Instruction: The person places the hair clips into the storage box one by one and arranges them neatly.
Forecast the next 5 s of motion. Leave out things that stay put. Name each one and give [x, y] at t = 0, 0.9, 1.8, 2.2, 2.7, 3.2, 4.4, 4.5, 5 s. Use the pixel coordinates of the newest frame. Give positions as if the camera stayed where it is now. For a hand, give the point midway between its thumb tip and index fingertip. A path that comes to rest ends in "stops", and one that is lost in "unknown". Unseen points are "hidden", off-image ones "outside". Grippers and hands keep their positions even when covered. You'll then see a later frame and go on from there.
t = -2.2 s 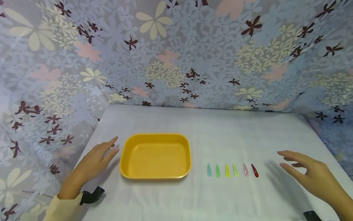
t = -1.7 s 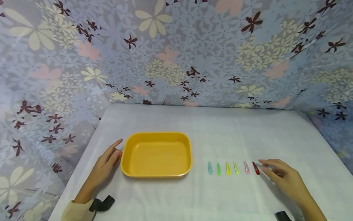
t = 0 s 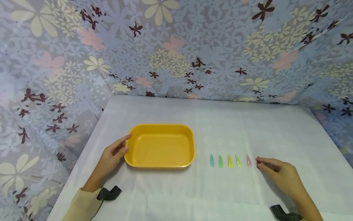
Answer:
red hair clip: [258, 162] [251, 157] [211, 150] [187, 147] [158, 150] [139, 150] stops
right hand: [260, 161] [253, 155] [214, 149] [190, 146] [161, 151] [143, 149] [142, 142] [143, 140] [222, 116]

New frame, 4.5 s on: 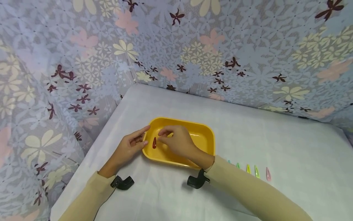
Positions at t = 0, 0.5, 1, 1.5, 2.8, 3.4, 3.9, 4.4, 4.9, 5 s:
pink hair clip: [268, 174] [268, 174] [268, 174] [271, 174] [271, 174] [272, 174] [275, 171] [272, 168] [262, 158] [260, 156]
right hand: [164, 136] [259, 123] [288, 165] [273, 173] [272, 172] [273, 169] [277, 168] [274, 165] [263, 156] [261, 154]

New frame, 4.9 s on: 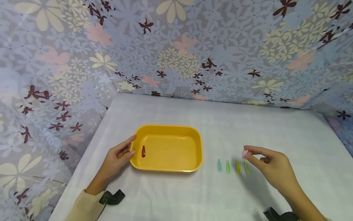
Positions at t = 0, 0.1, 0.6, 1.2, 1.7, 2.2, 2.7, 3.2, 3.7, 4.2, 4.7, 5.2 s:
pink hair clip: [245, 153] [242, 151] [213, 146] [187, 145] [162, 145] [151, 148] [150, 150] stops
right hand: [247, 150] [244, 149] [215, 144] [189, 144] [165, 144] [155, 146] [155, 146] [154, 148] [156, 145] [205, 162] [251, 164] [248, 167]

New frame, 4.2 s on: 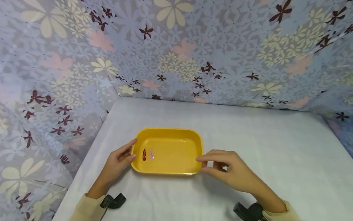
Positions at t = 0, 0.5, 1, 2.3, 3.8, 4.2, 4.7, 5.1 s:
lime green hair clip: [247, 169] [247, 169] [248, 170] [246, 167] [202, 143] [180, 145] [161, 151] [159, 153]
right hand: [205, 164] [251, 167] [248, 169] [248, 165] [205, 142] [182, 145] [165, 150] [161, 151]

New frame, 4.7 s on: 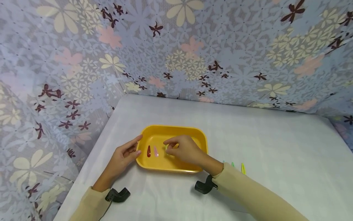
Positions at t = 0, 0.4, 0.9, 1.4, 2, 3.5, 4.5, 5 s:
yellow hair clip: [243, 169] [243, 169] [243, 169] [243, 169] [243, 169] [243, 168] [245, 164] [240, 155]
right hand: [170, 148] [166, 149] [167, 150] [174, 139] [239, 149] [244, 167] [248, 161] [243, 152]

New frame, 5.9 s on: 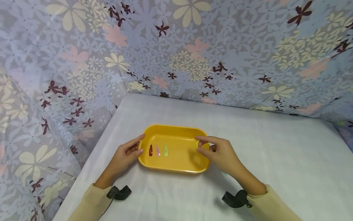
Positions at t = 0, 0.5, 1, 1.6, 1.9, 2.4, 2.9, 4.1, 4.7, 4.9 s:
yellow hair clip: [197, 144] [177, 145] [174, 149] stops
right hand: [200, 145] [181, 145] [177, 149] [178, 143] [198, 138] [239, 160] [237, 168] [237, 169] [237, 169] [239, 167]

